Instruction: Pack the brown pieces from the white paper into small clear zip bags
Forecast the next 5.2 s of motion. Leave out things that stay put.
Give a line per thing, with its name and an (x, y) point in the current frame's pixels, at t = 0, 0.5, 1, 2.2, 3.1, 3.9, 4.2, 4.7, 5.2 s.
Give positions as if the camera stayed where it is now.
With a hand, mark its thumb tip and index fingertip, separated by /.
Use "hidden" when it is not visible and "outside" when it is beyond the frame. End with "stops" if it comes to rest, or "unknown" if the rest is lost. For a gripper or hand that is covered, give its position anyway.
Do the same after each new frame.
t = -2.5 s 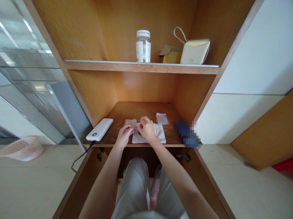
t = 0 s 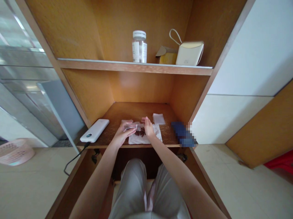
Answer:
left hand: (134, 129)/(133, 124) (139, 130)/(137, 123) (133, 128)/(130, 123) (130, 125)/(134, 125) (134, 129)/(135, 126) (132, 127)/(134, 126) stops
right hand: (147, 118)/(142, 119) (145, 118)/(140, 121) (145, 119)/(140, 122) (143, 124)/(142, 125) (142, 122)/(139, 122) (137, 127)/(136, 128) (138, 128)/(137, 129) (138, 126)/(137, 127) (138, 124)/(136, 126)

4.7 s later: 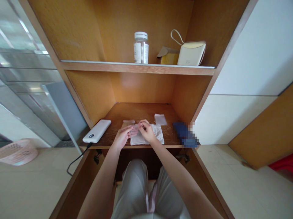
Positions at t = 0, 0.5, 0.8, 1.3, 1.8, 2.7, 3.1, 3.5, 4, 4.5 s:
small clear zip bag: (135, 131) (136, 130) (137, 131) (137, 132) (137, 132) (137, 132) (138, 129) (140, 122) (155, 111) (159, 117)
right hand: (140, 126)/(139, 128) (140, 124)/(138, 127) (142, 124)/(139, 126) (141, 125)/(139, 127) (138, 127)/(137, 129) (139, 125)/(139, 126) (143, 127)/(144, 125) (147, 122)/(144, 120) (160, 113)/(159, 111) (163, 116)/(162, 114)

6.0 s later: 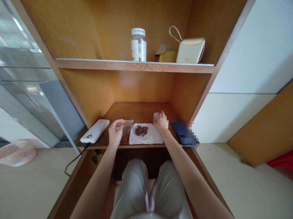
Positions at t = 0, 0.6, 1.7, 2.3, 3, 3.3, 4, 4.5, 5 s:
small clear zip bag: (128, 125) (128, 124) (131, 124) (131, 125) (130, 129) (129, 130) stops
left hand: (123, 124)/(124, 121) (128, 130)/(130, 129) (128, 124)/(127, 122) (129, 127)/(127, 125) (131, 129)/(131, 127) stops
right hand: (155, 120)/(158, 114) (155, 121)/(157, 114) (155, 118)/(155, 114) (138, 127)/(138, 127) (136, 125)/(133, 127) (132, 130)/(129, 130) (132, 131)/(129, 129) (135, 128)/(132, 131) (134, 128)/(132, 131)

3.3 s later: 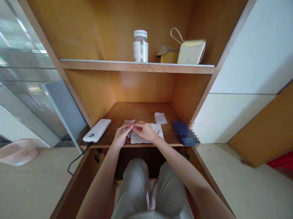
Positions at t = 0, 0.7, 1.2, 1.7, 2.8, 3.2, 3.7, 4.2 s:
small clear zip bag: (131, 129) (130, 130) (131, 130) (131, 130) (133, 122) (130, 126) (129, 125) (133, 126)
left hand: (133, 127)/(133, 127) (132, 128)/(132, 128) (133, 129)/(132, 128) (133, 129)/(132, 129) (130, 127)/(130, 124) (133, 131)/(131, 120) (131, 128)/(130, 122) (136, 128)/(135, 123)
right hand: (134, 129)/(131, 129) (133, 130)/(131, 129) (136, 128)/(133, 131) (136, 127)/(134, 130) (138, 119)/(138, 119) (135, 123)/(135, 126) (149, 115)/(148, 114) (150, 118)/(146, 116)

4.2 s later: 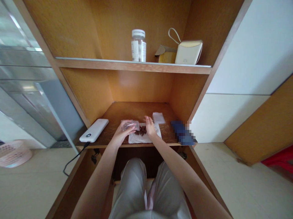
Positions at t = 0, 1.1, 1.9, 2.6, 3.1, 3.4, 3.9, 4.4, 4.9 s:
small clear zip bag: (131, 126) (131, 125) (131, 122) (134, 128) (134, 129) (133, 129) (133, 132) stops
right hand: (147, 118)/(144, 116) (142, 121)/(140, 124) (142, 122)/(141, 123) (142, 122)/(139, 123) (138, 124)/(136, 121) (138, 125)/(137, 127) (138, 127)/(138, 130) (138, 125)/(137, 128) (139, 124)/(136, 126)

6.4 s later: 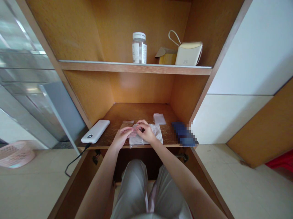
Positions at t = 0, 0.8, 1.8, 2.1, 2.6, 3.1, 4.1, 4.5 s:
small clear zip bag: (136, 134) (134, 135) (145, 113) (154, 111) (158, 117) stops
left hand: (134, 130)/(134, 129) (134, 130)/(134, 130) (132, 127)/(134, 127) (134, 128)/(136, 130) (133, 128)/(135, 130) (133, 128)/(135, 130) (121, 124)/(123, 125) (129, 133)/(130, 130)
right hand: (137, 129)/(135, 130) (135, 130)/(134, 131) (145, 120)/(147, 113) (158, 115)/(157, 112) (161, 115)/(160, 113) (161, 118)/(160, 116) (159, 119)/(157, 114) (160, 119)/(157, 115)

